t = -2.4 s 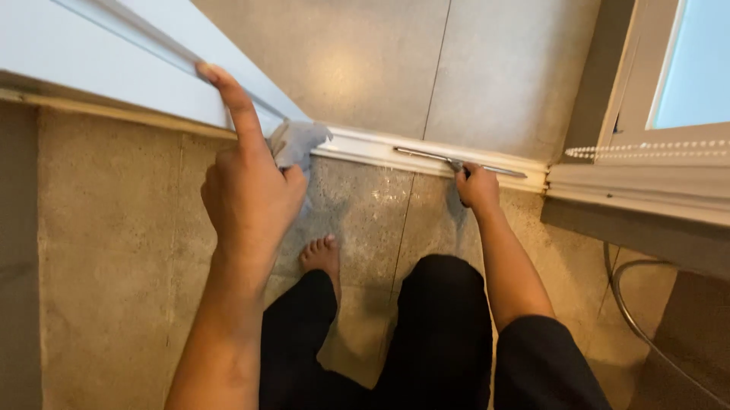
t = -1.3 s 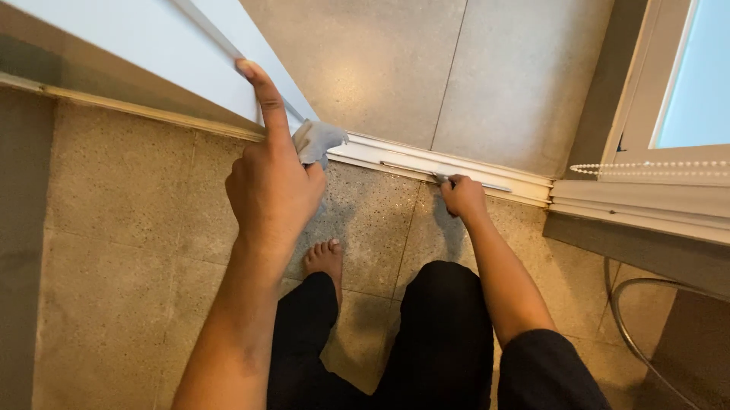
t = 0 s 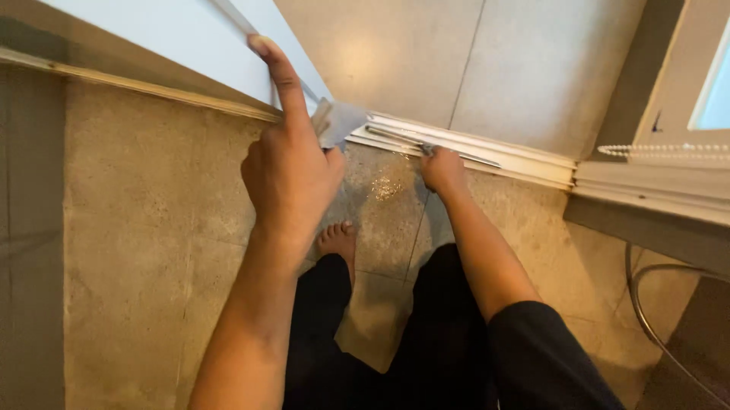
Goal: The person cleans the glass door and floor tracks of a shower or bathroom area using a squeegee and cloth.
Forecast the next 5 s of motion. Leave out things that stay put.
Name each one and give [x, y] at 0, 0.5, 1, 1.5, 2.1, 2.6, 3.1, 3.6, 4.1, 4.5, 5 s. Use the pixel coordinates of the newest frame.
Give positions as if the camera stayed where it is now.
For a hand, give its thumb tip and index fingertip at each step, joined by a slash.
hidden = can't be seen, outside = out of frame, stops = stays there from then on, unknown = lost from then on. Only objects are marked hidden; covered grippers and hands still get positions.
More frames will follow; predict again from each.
metal squeegee with black handle: [431, 148] [402, 153] [401, 142] [406, 135] [495, 231] [506, 229] stops
grey cleaning cloth: [338, 123] [362, 132] [332, 136] [330, 125] [338, 203] [389, 200] [341, 115] [339, 112] [389, 144] [522, 188] [332, 104]
left hand: [328, 151]/[263, 57] [365, 142]/[311, 61] [320, 134]/[288, 46] [319, 138]/[287, 45] [347, 185]/[336, 166] [373, 187]/[387, 201] [333, 235]/[335, 234] [299, 250]/[300, 248] [300, 249]/[300, 246] [297, 251]/[295, 247] [288, 253]/[287, 248]
right hand: [426, 162]/[433, 162] [399, 157]/[404, 156] [396, 148]/[403, 153] [397, 142]/[405, 145] [495, 238]/[506, 230] [388, 223]/[391, 176] [336, 127]/[347, 88] [332, 143]/[334, 111] [386, 162]/[385, 138] [519, 187]/[529, 186] [329, 140]/[324, 120]

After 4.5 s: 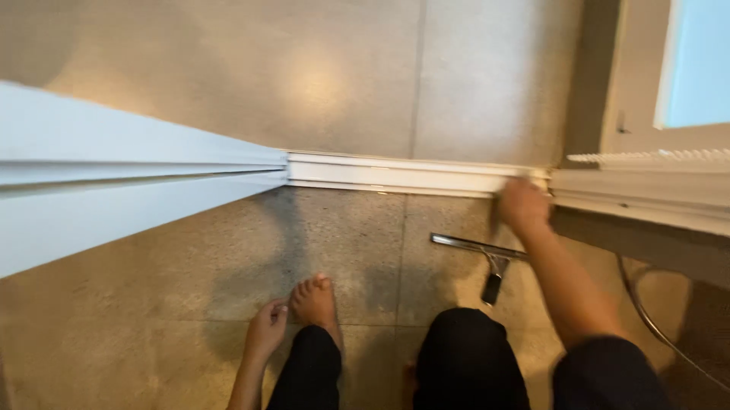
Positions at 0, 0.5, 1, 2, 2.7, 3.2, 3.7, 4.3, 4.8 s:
grey cleaning cloth: [504, 196] [283, 152] [488, 179] [503, 160] [491, 135] [409, 171] [438, 147] [430, 150] [315, 165]
left hand: [284, 307]/[283, 300] [275, 312]/[273, 305] [283, 317]/[279, 311] [364, 175]/[365, 161] [362, 117]/[296, 68] [362, 115]/[295, 69] [366, 107]/[296, 56] [374, 105]/[310, 49] [383, 101]/[315, 47]
right hand: [501, 196]/[511, 192] [289, 191]/[279, 170] [480, 195]/[487, 181] [491, 171]/[498, 171] [480, 141]/[504, 133] [425, 176]/[421, 165] [433, 161]/[434, 161] [418, 164]/[429, 152] [316, 181]/[314, 164]

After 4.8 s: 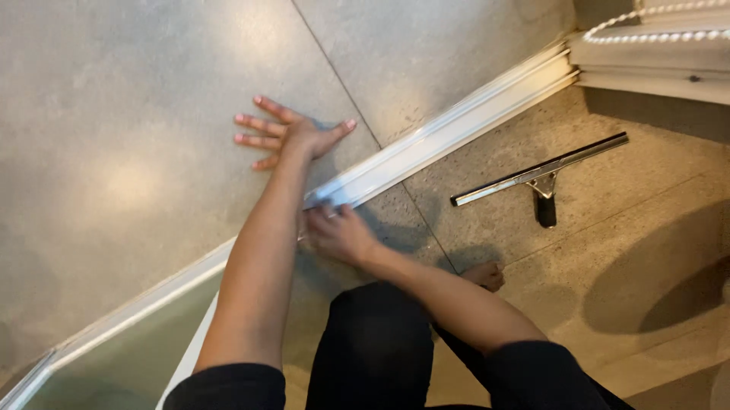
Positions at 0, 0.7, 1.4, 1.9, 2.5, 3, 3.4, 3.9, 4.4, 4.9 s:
grey cleaning cloth: [317, 212] [539, 103] [389, 183] [436, 134] [420, 159] [323, 205] [459, 121] [419, 138] [533, 63] [543, 75]
left hand: [355, 114]/[253, 93] [353, 113]/[255, 92] [354, 118]/[258, 92] [353, 117]/[257, 92] [357, 115]/[262, 87] [352, 112]/[255, 92] [354, 113]/[259, 88] [347, 119]/[249, 97] [344, 114]/[243, 92] [346, 107]/[249, 76]
right hand: [325, 228]/[316, 211] [551, 105]/[566, 89] [402, 188]/[401, 181] [433, 151]/[438, 138] [420, 175]/[433, 153] [313, 241]/[300, 226] [453, 149]/[448, 131] [432, 159]/[413, 135] [534, 77]/[552, 57] [551, 83]/[555, 73]

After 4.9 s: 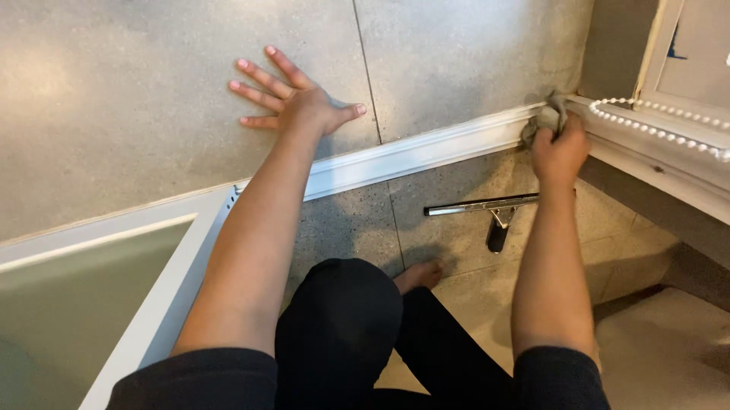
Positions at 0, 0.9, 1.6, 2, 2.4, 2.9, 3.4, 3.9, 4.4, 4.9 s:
grey cleaning cloth: [545, 118] [495, 135] [417, 150] [413, 183] [474, 136] [311, 194] [533, 141] [373, 173] [373, 182] [480, 211]
right hand: [551, 127]/[556, 119] [515, 135]/[532, 112] [419, 160]/[424, 164] [435, 183]/[413, 166] [466, 154]/[476, 145] [331, 204]/[323, 192] [512, 153]/[531, 136] [368, 195]/[363, 174] [387, 188]/[384, 168] [499, 202]/[491, 191]

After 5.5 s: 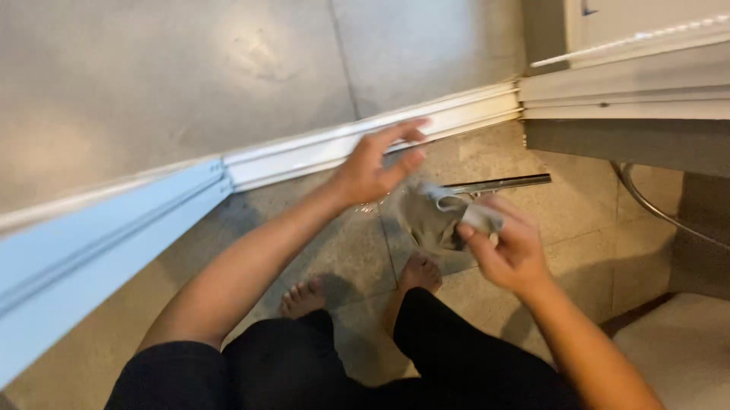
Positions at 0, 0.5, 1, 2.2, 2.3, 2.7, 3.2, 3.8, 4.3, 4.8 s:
grey cleaning cloth: [439, 216] [369, 212] [295, 241] [318, 207] [302, 216] [257, 252] [295, 245] [290, 225] [298, 230] [297, 231]
left hand: [418, 157]/[420, 125] [337, 227]/[342, 213] [287, 236]/[296, 224] [316, 229]/[291, 166] [312, 234]/[282, 172] [217, 264]/[226, 233] [301, 254]/[314, 242] [303, 240]/[276, 194] [289, 228]/[299, 212] [295, 220]/[296, 218]
right hand: [460, 224]/[464, 216] [395, 215]/[401, 203] [318, 247]/[312, 222] [359, 206]/[356, 147] [335, 249]/[310, 178] [258, 251]/[257, 228] [283, 224]/[272, 217] [303, 227]/[303, 221] [300, 241]/[304, 239] [300, 245]/[300, 249]

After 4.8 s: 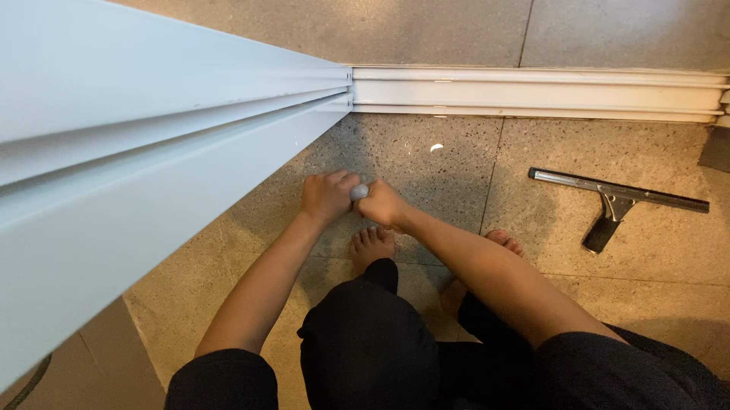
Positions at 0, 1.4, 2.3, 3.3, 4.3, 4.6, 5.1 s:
grey cleaning cloth: [359, 192] [362, 193] [384, 193] [406, 133] [625, 189] [617, 172] [624, 169]
left hand: [359, 182]/[360, 180] [358, 199]/[353, 186] [389, 189]/[392, 181] [399, 207]/[407, 193] [399, 196]/[404, 184] [388, 230]/[394, 204] [413, 262]/[415, 226]
right hand: [360, 208]/[358, 212] [360, 205]/[361, 208] [380, 153]/[377, 126] [406, 153]/[403, 113] [655, 151]/[666, 140] [648, 144]/[666, 133] [660, 134]/[668, 122]

